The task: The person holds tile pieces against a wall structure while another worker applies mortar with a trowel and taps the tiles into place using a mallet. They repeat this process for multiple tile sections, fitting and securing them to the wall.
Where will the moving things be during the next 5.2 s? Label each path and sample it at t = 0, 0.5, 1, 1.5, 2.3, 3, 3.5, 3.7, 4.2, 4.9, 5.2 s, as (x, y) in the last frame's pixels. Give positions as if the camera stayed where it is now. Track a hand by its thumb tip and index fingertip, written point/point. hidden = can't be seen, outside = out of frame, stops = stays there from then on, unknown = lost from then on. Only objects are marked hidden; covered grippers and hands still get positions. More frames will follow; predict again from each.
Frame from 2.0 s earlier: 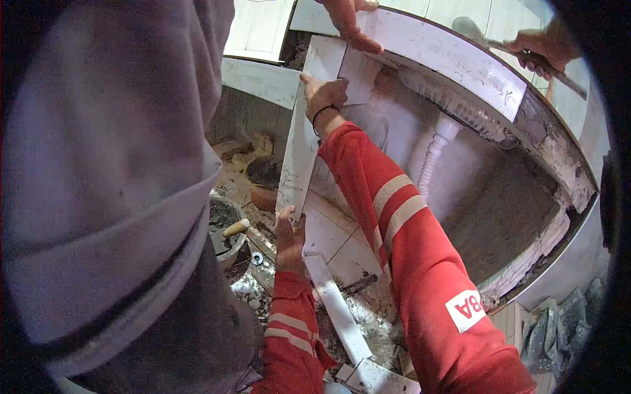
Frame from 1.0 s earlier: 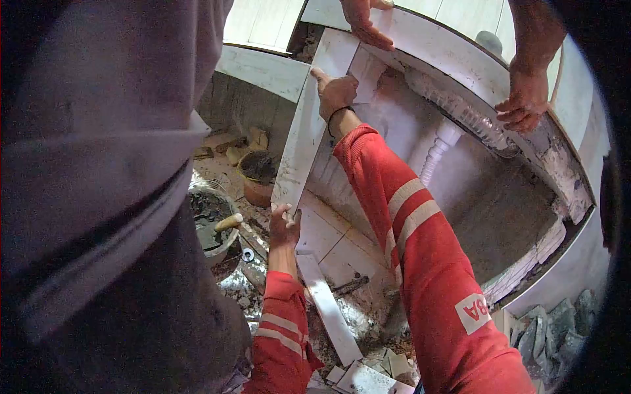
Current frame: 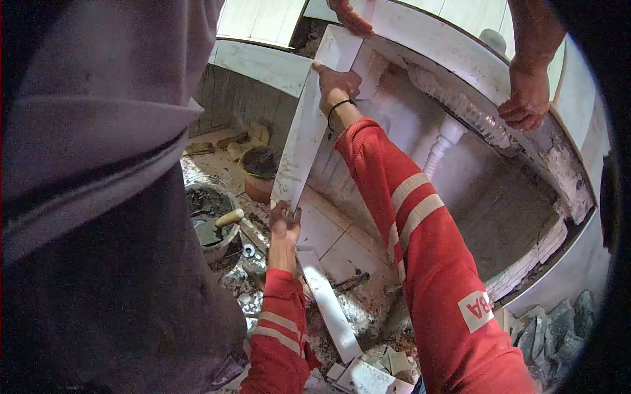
long white tile strip: (309, 118) (356, 177) (422, 239) (433, 260) (493, 361) outside outside outside outside outside outside
left hand: (283, 202)/(281, 202) (320, 164)/(322, 160) (411, 200)/(413, 206) (429, 227)/(425, 226) (544, 298)/(528, 293) (467, 378)/(444, 387) outside outside outside outside outside
right hand: (312, 69)/(342, 78) (356, 150)/(358, 152) (430, 213)/(428, 205) (443, 238)/(443, 224) (546, 325)/(534, 329) (465, 390)/(459, 378) outside outside outside outside (438, 389)/(439, 388)

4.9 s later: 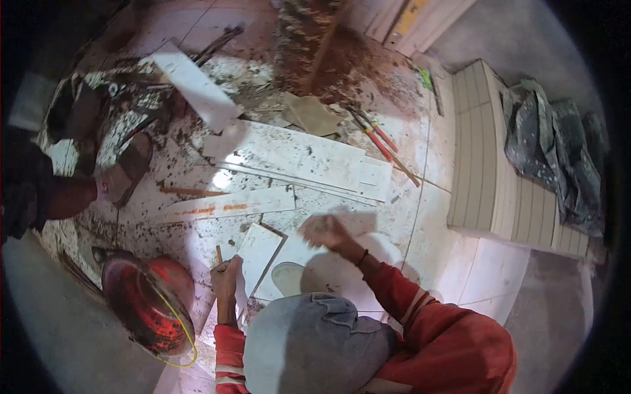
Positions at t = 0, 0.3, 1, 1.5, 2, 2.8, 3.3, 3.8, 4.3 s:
long white tile strip: (243, 286) (244, 279) (244, 288) (239, 290) (238, 308) stops
small tile marking tool: hidden hidden hidden hidden (330, 177) (257, 268) stops
left hand: (237, 257)/(236, 274) (240, 257)/(234, 274) (240, 267)/(239, 278) (246, 266)/(239, 277) (245, 271)/(241, 281) (243, 274)/(231, 280) (243, 267)/(235, 276) stops
right hand: (308, 231)/(307, 233) (395, 154)/(397, 154) (355, 70)/(353, 63) (353, 77)/(361, 69) (325, 163)/(322, 166) (250, 268)/(254, 266) stops

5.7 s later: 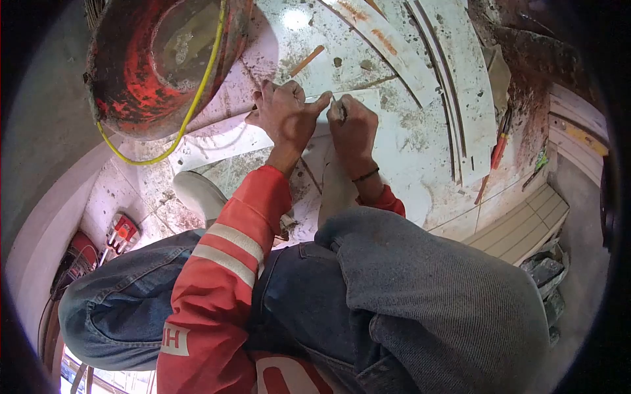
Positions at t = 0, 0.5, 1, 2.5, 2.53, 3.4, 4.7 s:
small tile marking tool: (338, 108) (340, 105) (409, 147) hidden hidden hidden hidden
left hand: (327, 102)/(300, 98) (327, 102)/(301, 100) (303, 140)/(299, 89) outside outside outside outside
right hand: (333, 106)/(340, 109) (334, 99)/(339, 104) (406, 142)/(409, 138) unknown

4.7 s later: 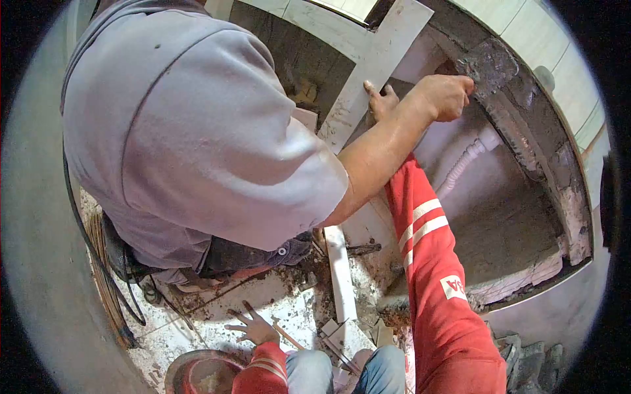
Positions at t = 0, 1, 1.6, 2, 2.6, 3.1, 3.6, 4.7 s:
long white tile strip: (370, 77) (369, 88) (366, 83) (403, 45) hidden hidden (389, 54) (375, 88)
left hand: (271, 322)/(244, 304) (487, 144)/(491, 140) (271, 313)/(255, 303) (274, 317)/(241, 299) (274, 316)/(251, 303) (269, 318)/(253, 312) (437, 116)/(437, 108) (268, 328)/(242, 299)
right hand: (365, 84)/(378, 86) (361, 97)/(367, 101) (361, 109)/(369, 109) (360, 112)/(367, 112) (368, 106)/(374, 108) (365, 94)/(369, 98) (372, 91)/(368, 97) (366, 97)/(372, 97)

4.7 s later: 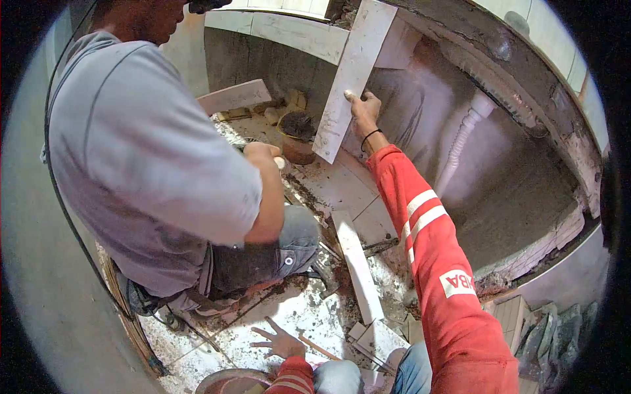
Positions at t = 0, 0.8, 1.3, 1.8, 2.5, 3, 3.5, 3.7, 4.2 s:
long white tile strip: (352, 81) (352, 80) (353, 79) (361, 49) (414, 218) (421, 333) (455, 352) (476, 357) (482, 371)
left hand: (294, 340)/(262, 316) (300, 339)/(265, 319) (300, 338)/(266, 320) (298, 333)/(269, 319) (302, 329)/(269, 322) (372, 337)/(356, 327) (470, 334)/(454, 327) (492, 353)/(484, 348) (486, 367)/(483, 351)
right hand: (345, 92)/(352, 91) (345, 94)/(351, 92) (346, 92)/(351, 91) (349, 96)/(355, 94) (415, 230)/(412, 218) (423, 351)/(420, 337) (439, 377)/(436, 366) (453, 380)/(448, 374) (477, 388)/(468, 380)

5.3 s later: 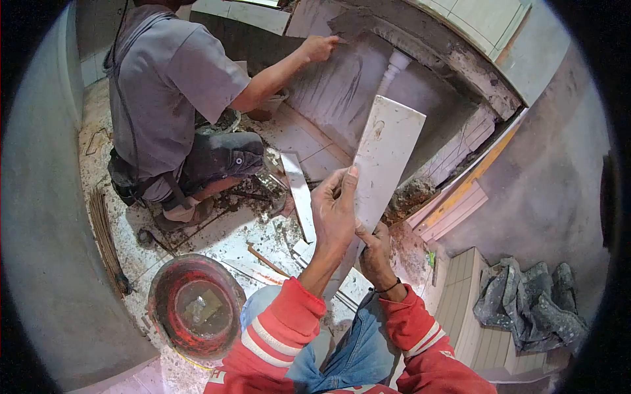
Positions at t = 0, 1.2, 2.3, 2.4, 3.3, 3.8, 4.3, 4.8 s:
long white tile strip: (369, 202) (357, 194) (361, 194) (361, 193) (352, 193) (357, 172) (341, 176) (323, 165)
left hand: (354, 169)/(363, 176) (344, 178)/(347, 178) (342, 180)/(347, 180) (341, 180)/(346, 179) (330, 178)/(337, 177) (286, 174)/(277, 173) (244, 242)/(220, 235) (244, 245)/(215, 236)
right hand: (357, 219)/(348, 214) (349, 220)/(344, 215) (348, 221)/(343, 218) (348, 220)/(343, 217) (344, 222)/(343, 211) (359, 169)/(363, 162) (337, 178)/(343, 174) (318, 168)/(325, 165)

